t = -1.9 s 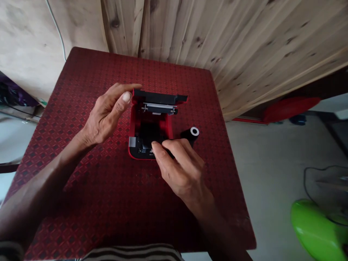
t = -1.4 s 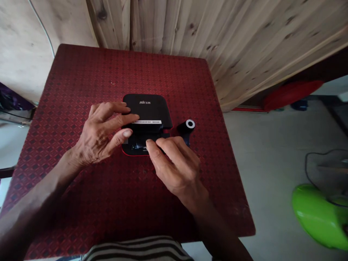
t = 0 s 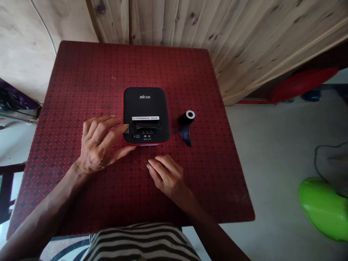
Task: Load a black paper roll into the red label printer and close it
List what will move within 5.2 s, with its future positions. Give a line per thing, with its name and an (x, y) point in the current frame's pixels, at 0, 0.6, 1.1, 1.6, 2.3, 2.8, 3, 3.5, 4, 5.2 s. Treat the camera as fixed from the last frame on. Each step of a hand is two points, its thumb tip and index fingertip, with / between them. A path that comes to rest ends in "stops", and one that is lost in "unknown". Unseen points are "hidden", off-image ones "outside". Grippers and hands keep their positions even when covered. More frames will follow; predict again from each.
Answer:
red and black label printer: (146, 117) (147, 116) (145, 112) (144, 112) (144, 112) (144, 111) (144, 110) (143, 110) (143, 109) (144, 112)
black paper roll: hidden (146, 128) (146, 128) (141, 115) (141, 113) (177, 100) (201, 86) (183, 97) stops
black paper roll: (186, 118) (186, 118) (186, 118) (186, 118) (186, 118) (186, 118) (186, 118) (186, 118) (190, 116) (137, 116)
left hand: (134, 146)/(132, 127) (134, 143)/(128, 129) (137, 144)/(127, 123) (136, 146)/(121, 121) (136, 146)/(126, 121) stops
right hand: (150, 165)/(147, 163) (160, 152)/(160, 147) (177, 127)/(168, 121) (146, 111)/(145, 113) (143, 110)/(140, 109) (171, 106)/(172, 89) (195, 91)/(199, 81) (180, 103)/(187, 95) (190, 123)/(187, 108) (145, 114)/(139, 117)

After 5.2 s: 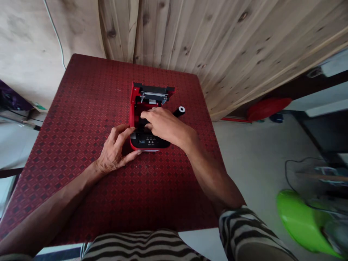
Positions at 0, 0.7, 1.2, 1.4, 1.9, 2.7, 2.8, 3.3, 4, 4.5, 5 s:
black paper roll: (144, 124) (146, 127) (149, 127) (151, 129) hidden hidden hidden hidden (149, 124) (144, 123) (146, 120)
left hand: (140, 152)/(134, 128) (141, 151)/(135, 128) (139, 98)/(132, 70) (148, 97)/(149, 87) (149, 155)/(151, 127) (139, 150)/(137, 133) (139, 149)/(137, 132) (136, 149)/(136, 135) (137, 149)/(135, 131) (137, 150)/(132, 130) (137, 150)/(133, 129)
right hand: (149, 123)/(143, 125) (150, 123)/(141, 129) (157, 135)/(153, 139) (160, 139)/(153, 141) (160, 141)/(154, 140) (164, 155)/(164, 145) (163, 156)/(161, 145) (162, 157)/(162, 145) (181, 146)/(177, 137) (148, 120)/(145, 122) (148, 123)/(145, 121)

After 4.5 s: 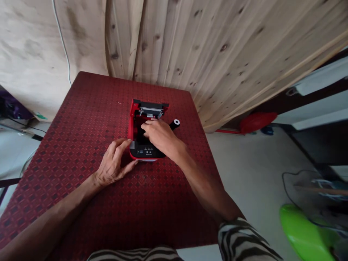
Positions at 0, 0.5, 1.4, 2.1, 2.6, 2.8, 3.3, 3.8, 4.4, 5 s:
black paper roll: (175, 125) (175, 125) (175, 125) (175, 124) (168, 146) (146, 139) (146, 134) (142, 134) (143, 134) (146, 133)
black paper roll: (142, 134) (144, 131) (182, 149) (181, 152) stops
left hand: (135, 160)/(132, 140) (136, 160)/(132, 140) (135, 159)/(132, 137) (136, 159)/(133, 138) (136, 160)/(132, 139) (135, 161)/(127, 138) (151, 161)/(147, 143) (148, 156)/(146, 141) (153, 155)/(144, 144) (130, 111)/(123, 96)
right hand: (146, 131)/(143, 133) (146, 134)/(143, 132) (178, 154)/(177, 146) (172, 127)/(171, 120) (168, 154)/(162, 140) (144, 143)/(145, 137) (145, 134)/(143, 132) (146, 131)/(139, 130) (146, 134)/(140, 132) (150, 141)/(147, 145)

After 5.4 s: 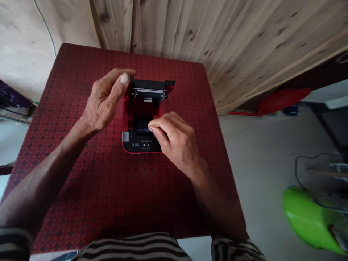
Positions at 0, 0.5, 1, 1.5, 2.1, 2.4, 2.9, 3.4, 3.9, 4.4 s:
black paper roll: (142, 123) (142, 137) hidden hidden hidden hidden hidden (142, 123) (140, 121) (139, 122)
left hand: (131, 75)/(138, 74) (131, 127)/(139, 118) (137, 158)/(139, 129) (134, 160)/(126, 127) (128, 153)/(130, 139) (127, 151)/(131, 139) (127, 153)/(128, 137) (128, 152)/(128, 135) (130, 155)/(121, 131) (130, 155)/(122, 131)
right hand: (152, 125)/(149, 133) (150, 147)/(144, 144) (153, 153)/(143, 147) (164, 164)/(174, 151) (154, 162)/(159, 148) (154, 162)/(159, 147) (156, 160)/(160, 147) (165, 160)/(168, 147) (146, 116)/(137, 120) (141, 120)/(137, 118)

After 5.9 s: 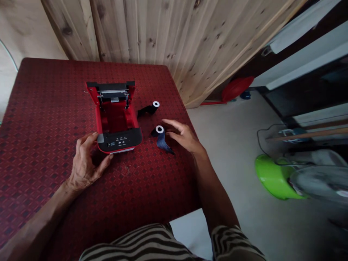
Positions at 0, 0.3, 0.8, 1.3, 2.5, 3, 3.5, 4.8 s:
black paper roll: (158, 132) (157, 131) (128, 132) (114, 126) (113, 128) (120, 135) hidden hidden
left hand: (111, 154)/(96, 132) (111, 154)/(96, 132) (111, 156)/(97, 135) (112, 156)/(98, 135) (95, 141)/(77, 108) (105, 126)/(113, 115) (118, 153)/(116, 130) (110, 153)/(105, 139)
right hand: (167, 134)/(161, 121) (157, 135)/(153, 127) (140, 132)/(126, 123) (122, 121)/(119, 124) (129, 131)/(126, 139) (135, 142)/(124, 143) (134, 141)/(124, 141) (137, 153)/(136, 144)

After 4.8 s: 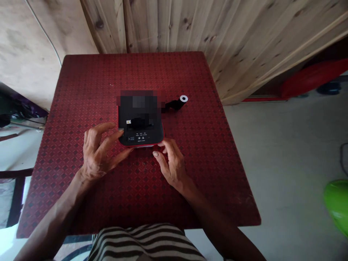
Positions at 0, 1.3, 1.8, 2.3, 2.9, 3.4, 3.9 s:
black paper roll: (181, 102) (181, 102) (181, 102) (181, 102) (181, 102) (180, 101) (147, 128)
black paper roll: hidden (137, 119) (136, 115) (189, 113) (185, 124) stops
left hand: (129, 146)/(124, 132) (132, 150)/(118, 126) stops
right hand: (156, 151)/(155, 141) (140, 113)/(135, 115) (140, 114)/(135, 113) (185, 122)/(188, 107) (192, 127)/(192, 115) (177, 106)/(178, 100) (152, 136)/(150, 123)

